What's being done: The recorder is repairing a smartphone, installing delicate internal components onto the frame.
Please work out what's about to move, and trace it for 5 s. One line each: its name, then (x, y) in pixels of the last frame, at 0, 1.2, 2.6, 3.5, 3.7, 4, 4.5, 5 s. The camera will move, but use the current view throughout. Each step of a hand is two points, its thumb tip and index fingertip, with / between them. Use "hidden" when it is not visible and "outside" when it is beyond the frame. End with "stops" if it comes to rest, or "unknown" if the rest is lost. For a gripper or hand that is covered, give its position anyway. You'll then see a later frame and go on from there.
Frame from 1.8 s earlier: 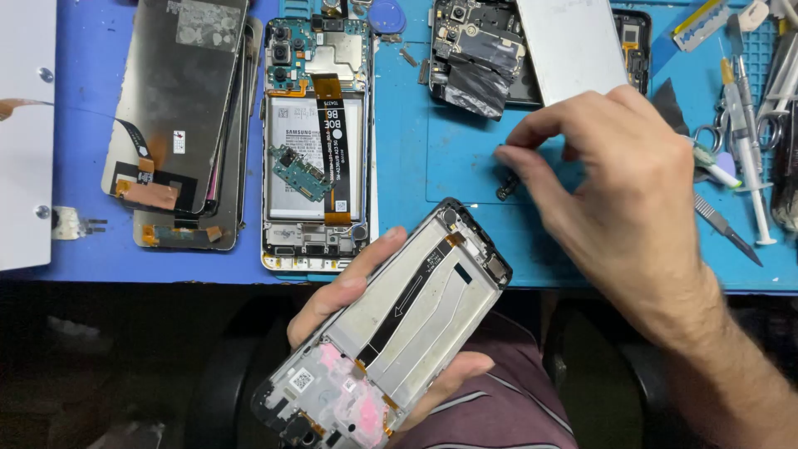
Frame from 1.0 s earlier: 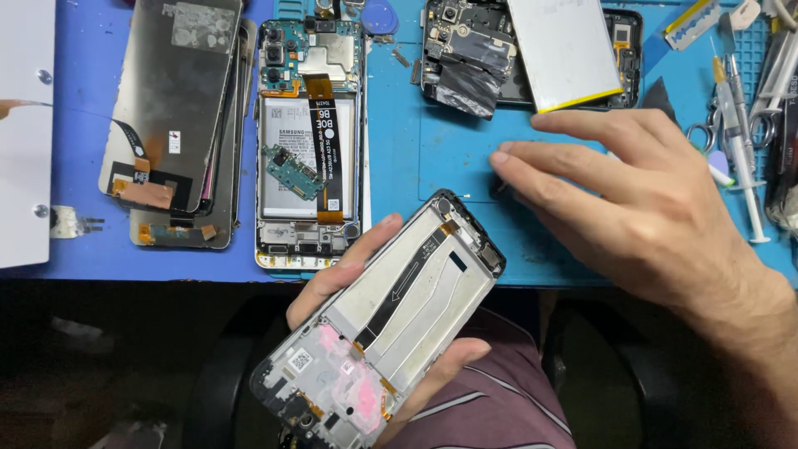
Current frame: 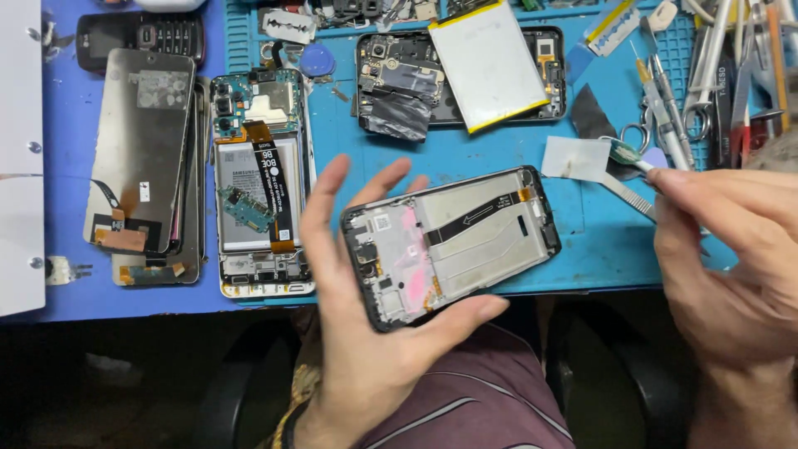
small charging port circuit board: hidden hidden (473, 171) (464, 162) (482, 175) (495, 185) stops
small black rubber gasket: hidden hidden (526, 185) (521, 180) (522, 184) (533, 191) (540, 198) (534, 194)
left hand: (496, 312)/(338, 161) (466, 206)/(459, 172) (458, 192)/(437, 164) (457, 180)/(445, 151) (469, 195)/(457, 164) (482, 204)/(472, 175) (481, 202)/(459, 178) (485, 215)/(466, 185)
right hand: (665, 192)/(670, 180) (491, 193)/(489, 172) (541, 193)/(560, 174) (533, 192)/(558, 172) (529, 199)/(560, 174) (542, 198)/(574, 176) (555, 198)/(559, 176) (547, 195)/(551, 176)

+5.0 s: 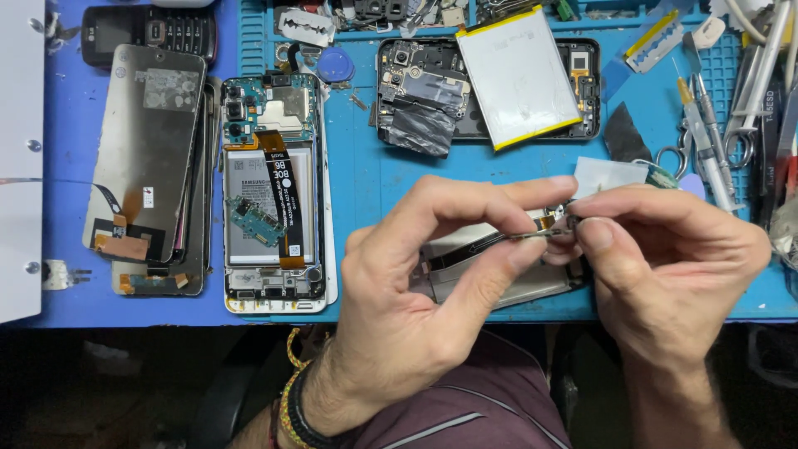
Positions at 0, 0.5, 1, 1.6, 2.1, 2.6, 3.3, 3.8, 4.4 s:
small charging port circuit board: (544, 232) (544, 240) (529, 226) (524, 224) (521, 221) (510, 213) (505, 213) (519, 217) (535, 214)
small black rubber gasket: (572, 223) (585, 221) (568, 226) (554, 227) (542, 227) (551, 210) (543, 229) (533, 231) (549, 215)
left hand: (532, 260)/(515, 228) (537, 263)/(522, 233) (522, 246)/(501, 212) (516, 244)/(498, 204) (514, 240)/(499, 204) (496, 229)/(481, 194) (503, 227)/(495, 193) (511, 225)/(513, 193) (521, 232)/(519, 198)
right hand: (587, 226)/(592, 205) (603, 220)/(614, 207) (579, 229)/(624, 203) (565, 239)/(570, 221) (549, 236)/(571, 214) (567, 222)/(587, 202) (559, 238)/(572, 212) (545, 241)/(555, 214) (557, 230)/(575, 206)

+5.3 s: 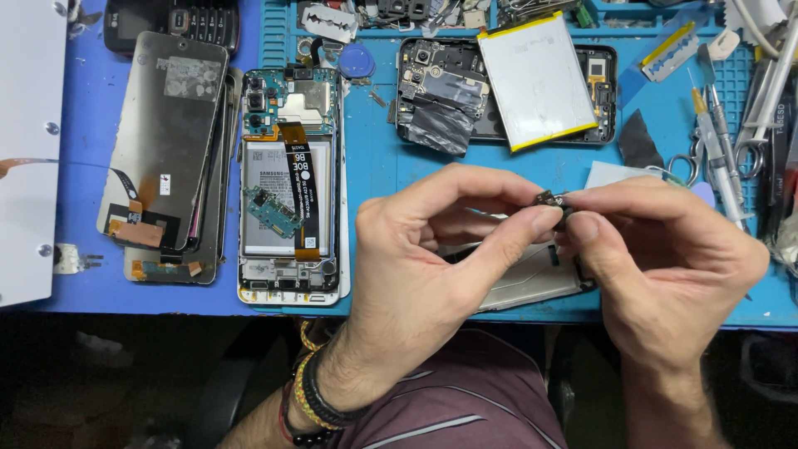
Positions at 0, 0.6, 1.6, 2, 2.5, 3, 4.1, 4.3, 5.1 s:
small charging port circuit board: (554, 208) (544, 202) (550, 228) (573, 230) (565, 231) (544, 228) (553, 228) (547, 234) (548, 222)
left hand: (543, 230)/(533, 201) (532, 221)/(513, 211) (545, 247)/(546, 224) (552, 257)/(569, 211) (538, 230)/(550, 209) (511, 239)/(533, 157) (542, 251)/(548, 221) (541, 250)/(548, 223) (528, 235)/(524, 240)
right hand: (577, 222)/(587, 201) (570, 230)/(599, 195) (570, 244)/(589, 215) (574, 240)/(599, 215) (566, 241)/(581, 215) (578, 246)/(595, 213) (586, 237)/(602, 217) (582, 240)/(597, 221) (543, 230)/(575, 226)

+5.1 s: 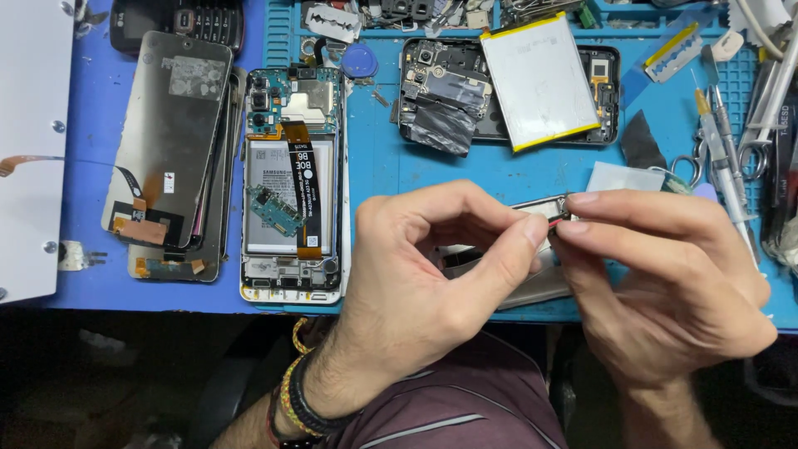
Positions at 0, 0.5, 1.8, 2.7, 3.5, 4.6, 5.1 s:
small charging port circuit board: (554, 224) (556, 225) (534, 205) (536, 212) (555, 217) (565, 230) (563, 237)
small black rubber gasket: hidden hidden (584, 217) (573, 217) (575, 211) (572, 222) (571, 230)
left hand: (534, 238)/(529, 243) (530, 232)/(539, 213) (535, 235)/(537, 196) (528, 233)/(535, 205) (541, 242)/(550, 209) (540, 241)/(548, 225) (533, 234)/(545, 226)
right hand: (547, 232)/(580, 228) (544, 246)/(576, 244) (599, 232)/(629, 212) (587, 222)/(608, 214) (584, 226)/(602, 209) (573, 243)/(607, 212) (579, 241)/(603, 217)

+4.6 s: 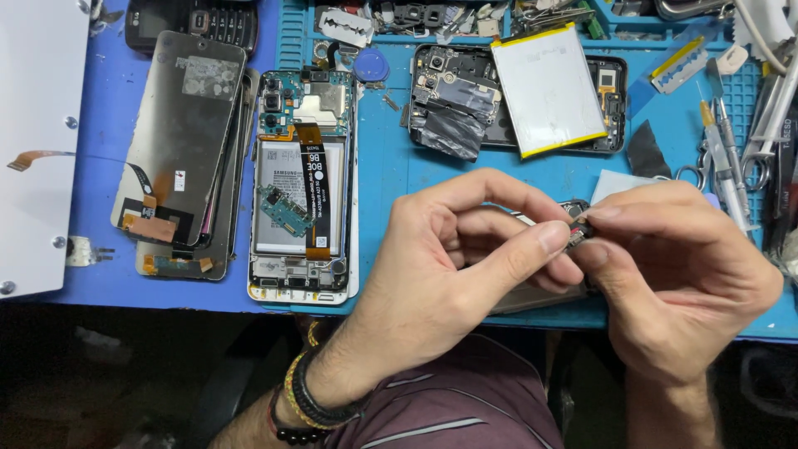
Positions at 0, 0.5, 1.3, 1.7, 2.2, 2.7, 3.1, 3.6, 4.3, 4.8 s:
small charging port circuit board: (576, 234) (574, 241) (587, 232) (597, 236) (593, 235) (580, 237) (578, 237) (577, 238) (581, 239) (580, 244)
small black rubber gasket: (581, 228) (580, 236) (601, 230) (603, 235) (602, 231) (598, 228) (596, 229) (595, 229) (599, 238) (598, 242)
left hand: (555, 242)/(562, 228) (549, 235)/(559, 229) (574, 256)/(582, 220) (575, 257)/(584, 227) (575, 262)/(583, 227) (574, 264)/(586, 215) (570, 270)/(588, 219) (570, 269)/(583, 225) (568, 274)/(581, 232) (568, 280)/(585, 233)
right hand: (582, 248)/(616, 219) (588, 247)/(612, 223) (610, 243)/(631, 206) (606, 243)/(624, 217) (613, 241)/(634, 205) (612, 241)/(643, 206) (601, 239)/(657, 198) (598, 240)/(640, 208) (600, 258)/(643, 209) (599, 261)/(642, 228)

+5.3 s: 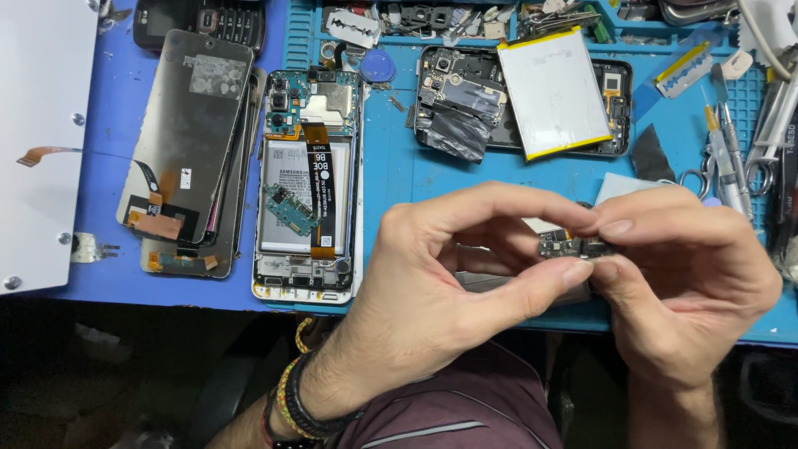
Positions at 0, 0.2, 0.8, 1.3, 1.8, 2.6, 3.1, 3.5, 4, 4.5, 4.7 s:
small charging port circuit board: (577, 248) (580, 251) (606, 240) (593, 236) (591, 249) (573, 248) (567, 239) (589, 245) (578, 253) (586, 257) (598, 262)
small black rubber gasket: (595, 247) (595, 251) (596, 242) (597, 235) (591, 249) (592, 251) (581, 233) hidden hidden hidden hidden
left hand: (570, 284)/(582, 230) (573, 287)/(587, 242) (573, 277)/(592, 237) (563, 255)/(572, 237) (569, 266)/(581, 239) (564, 275)/(560, 233) (566, 272)/(568, 223) (566, 273)/(573, 248) (568, 286)/(578, 237) (565, 277)/(580, 239) (572, 289)/(586, 260)
right hand: (599, 266)/(634, 232) (600, 268)/(636, 233) (603, 253)/(609, 233) (587, 247)/(611, 210) (586, 250)/(613, 235) (599, 250)/(636, 250) (600, 250)/(627, 201) (599, 253)/(641, 219) (603, 251)/(653, 221) (608, 248)/(654, 204) (602, 247)/(656, 209)

